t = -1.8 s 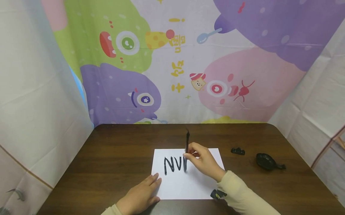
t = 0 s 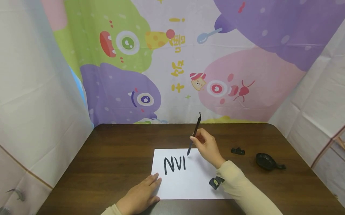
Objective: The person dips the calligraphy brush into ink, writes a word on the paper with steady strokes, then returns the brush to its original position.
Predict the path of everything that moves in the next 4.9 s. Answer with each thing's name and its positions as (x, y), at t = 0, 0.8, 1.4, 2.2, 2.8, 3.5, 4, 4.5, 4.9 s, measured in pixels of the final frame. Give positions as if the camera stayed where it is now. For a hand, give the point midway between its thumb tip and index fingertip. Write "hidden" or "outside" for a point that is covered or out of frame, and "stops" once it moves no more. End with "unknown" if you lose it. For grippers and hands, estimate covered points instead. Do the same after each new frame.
black calligraphy brush: (194, 135) (193, 137) (192, 140) (193, 145) (192, 149) (198, 135) (196, 135) (196, 137) (196, 138)
right hand: (190, 136) (189, 138) (188, 141) (188, 146) (188, 151) (193, 138) stops

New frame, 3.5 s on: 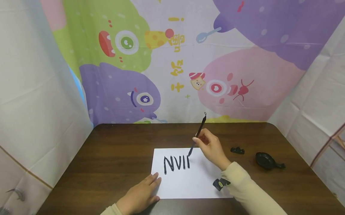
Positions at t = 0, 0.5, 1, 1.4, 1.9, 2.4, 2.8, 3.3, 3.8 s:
black calligraphy brush: (197, 135) (196, 135) (196, 136) (196, 138) (197, 139) (195, 141) (193, 143) (189, 146) (191, 141)
right hand: (192, 137) (191, 136) (190, 137) (191, 139) (192, 140) (191, 143) (189, 145) (186, 147) (187, 143)

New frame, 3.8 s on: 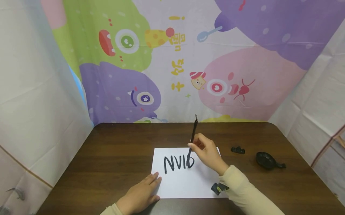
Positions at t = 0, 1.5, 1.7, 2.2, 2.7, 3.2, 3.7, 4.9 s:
black calligraphy brush: (192, 141) (206, 133) (206, 134) (205, 135) (203, 138) (203, 140) (202, 142) (200, 148)
right hand: (187, 143) (201, 134) (201, 135) (200, 137) (198, 139) (197, 141) (197, 143) (196, 148)

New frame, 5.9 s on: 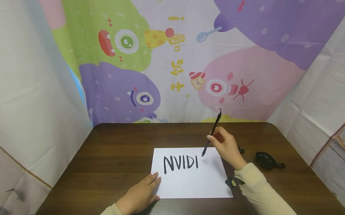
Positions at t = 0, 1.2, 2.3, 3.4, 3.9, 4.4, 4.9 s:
black calligraphy brush: (212, 133) (208, 136) (204, 143) (207, 141) (212, 135) stops
right hand: (206, 135) (202, 138) (198, 144) (202, 141) (206, 136) stops

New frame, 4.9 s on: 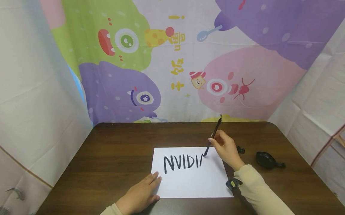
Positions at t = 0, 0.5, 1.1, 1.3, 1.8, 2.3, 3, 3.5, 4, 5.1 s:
black calligraphy brush: (213, 136) (213, 139) (215, 141) (215, 142) (217, 145) (217, 137) (210, 138) (209, 140) (210, 140) (215, 136)
right hand: (207, 137) (208, 140) (209, 143) (209, 145) (211, 146) (211, 140) (203, 140) (203, 141) (204, 141) (209, 138)

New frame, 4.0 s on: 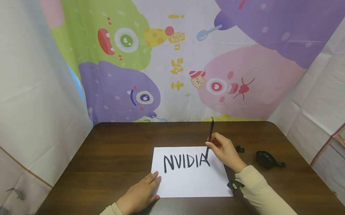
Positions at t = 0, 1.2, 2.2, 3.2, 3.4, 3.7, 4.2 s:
black calligraphy brush: (210, 140) (215, 136) (227, 130) (240, 124) (242, 124) (242, 126) (242, 131)
right hand: (204, 141) (209, 137) (222, 129) (234, 119) (236, 119) (237, 120) (237, 124)

